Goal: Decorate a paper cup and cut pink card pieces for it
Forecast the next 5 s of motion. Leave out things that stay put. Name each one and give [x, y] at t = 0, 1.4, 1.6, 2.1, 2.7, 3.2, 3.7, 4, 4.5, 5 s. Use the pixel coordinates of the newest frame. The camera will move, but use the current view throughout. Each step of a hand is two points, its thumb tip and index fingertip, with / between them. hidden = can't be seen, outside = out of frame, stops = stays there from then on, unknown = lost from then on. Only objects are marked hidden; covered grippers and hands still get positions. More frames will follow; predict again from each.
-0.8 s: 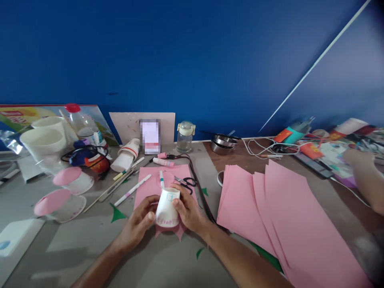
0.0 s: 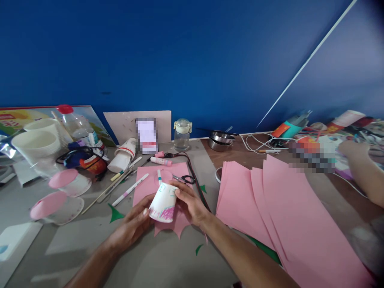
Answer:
white decorated paper cup: [163, 203] [139, 194] [148, 198] [145, 199] [136, 192] [130, 191] stops
pink card circle: hidden hidden hidden hidden hidden [158, 209] [158, 195] [156, 211] [160, 211] [154, 205]
left hand: [151, 208]/[163, 195] [148, 198]/[141, 188] [153, 204]/[147, 190] [152, 204]/[142, 184] [144, 197]/[132, 180] [138, 202]/[126, 186] [145, 209]/[142, 193] [156, 211]/[158, 205] [161, 212]/[163, 210] [155, 205]/[160, 204]
right hand: [175, 190]/[169, 185] [172, 195]/[167, 189] [171, 196]/[165, 190] [167, 197]/[164, 189] [165, 200]/[162, 188] [177, 184]/[170, 178] [177, 188]/[171, 185] [174, 190]/[168, 185] [183, 184]/[180, 178] [184, 178]/[184, 173]

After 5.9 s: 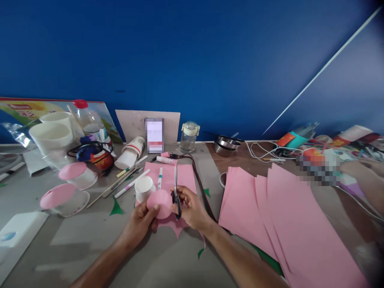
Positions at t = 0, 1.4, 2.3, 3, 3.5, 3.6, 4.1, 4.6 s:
pink card circle: [160, 204] [161, 210] [164, 200] [155, 192] stops
black-handled scissors: [176, 193] [173, 197] [180, 191] [173, 201] [166, 210] stops
left hand: [161, 203]/[156, 217] [162, 202]/[157, 199] [164, 208]/[162, 215] [156, 199]/[155, 206] [153, 198]/[154, 206] stops
right hand: [168, 208]/[170, 191] [168, 208]/[171, 192] [171, 200]/[176, 188] [172, 211]/[170, 199] [169, 222]/[166, 210] [170, 223]/[166, 210] [168, 227]/[165, 211] [166, 229]/[164, 211]

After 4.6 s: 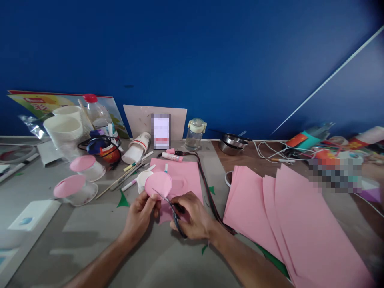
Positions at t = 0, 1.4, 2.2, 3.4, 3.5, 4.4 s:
pink card circle: [158, 185] [153, 182] [152, 182] [151, 182] [156, 184] [168, 192]
black-handled scissors: [170, 205] [168, 203] [168, 203] [186, 179] [186, 178] [184, 185]
left hand: [158, 193]/[159, 201] [153, 190]/[155, 199] [152, 190]/[154, 198] [152, 190]/[154, 197] [156, 191]/[157, 199] [166, 199]/[164, 209]
right hand: [171, 223]/[169, 205] [169, 221]/[166, 207] [173, 219]/[166, 206] [188, 191]/[187, 178] [188, 190]/[188, 176] [180, 192]/[178, 192]

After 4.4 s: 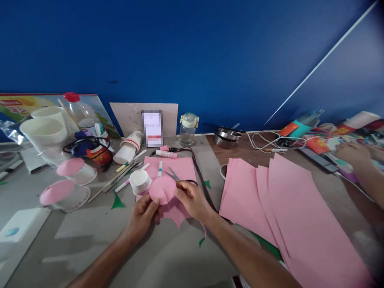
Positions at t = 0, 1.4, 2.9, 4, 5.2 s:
pink card circle: [163, 190] [164, 195] [165, 192] [175, 197] [168, 201]
pink and white glue stick: [166, 154] [166, 154] [162, 154] [199, 170] [185, 184]
left hand: [161, 197]/[159, 208] [166, 205]/[166, 200] [163, 199]/[165, 210] [163, 204]/[167, 205] [163, 208]/[170, 200]
right hand: [175, 189]/[172, 190] [165, 201]/[169, 203] [169, 158]/[168, 153] [211, 163]/[204, 163] [186, 181]/[185, 179]

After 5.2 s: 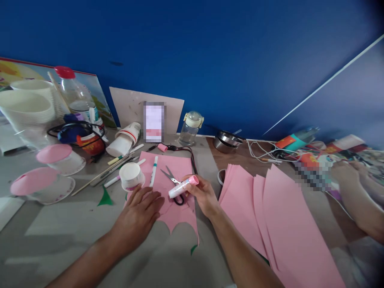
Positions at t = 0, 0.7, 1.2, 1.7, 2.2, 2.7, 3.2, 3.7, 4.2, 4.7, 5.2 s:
pink and white glue stick: [184, 186] [177, 192] [175, 194] [176, 201] [177, 197] [178, 200] [178, 197] [177, 193] [177, 193] [175, 195] [176, 199]
left hand: [156, 209]/[164, 201] [152, 203]/[159, 184] stops
right hand: [185, 184]/[183, 181] [178, 191]/[177, 187] [176, 195]/[175, 189] [178, 204]/[174, 197] [178, 201]/[175, 193] [178, 202]/[175, 194] [179, 200]/[177, 193] [179, 199]/[176, 192] [178, 198]/[176, 190] [176, 198]/[175, 191] [176, 201]/[174, 194]

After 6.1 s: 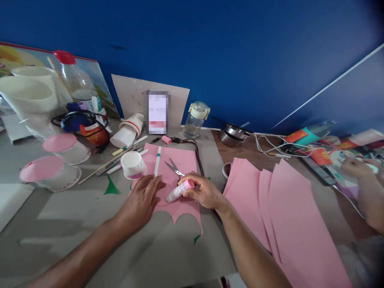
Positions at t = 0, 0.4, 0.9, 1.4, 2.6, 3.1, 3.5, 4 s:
pink and white glue stick: [180, 190] [181, 185] [187, 178] [193, 170] [183, 184] [184, 179] [182, 186] [181, 191]
left hand: [157, 194]/[163, 174] [156, 194]/[163, 174] [156, 194]/[163, 174] [152, 196]/[169, 188] [157, 195]/[164, 177] stops
right hand: [180, 191]/[179, 184] [182, 188]/[180, 181] [193, 180]/[189, 174] [199, 172]/[196, 166] [185, 188]/[182, 180] [192, 182]/[187, 176] [186, 189]/[182, 181] [183, 193]/[180, 184]

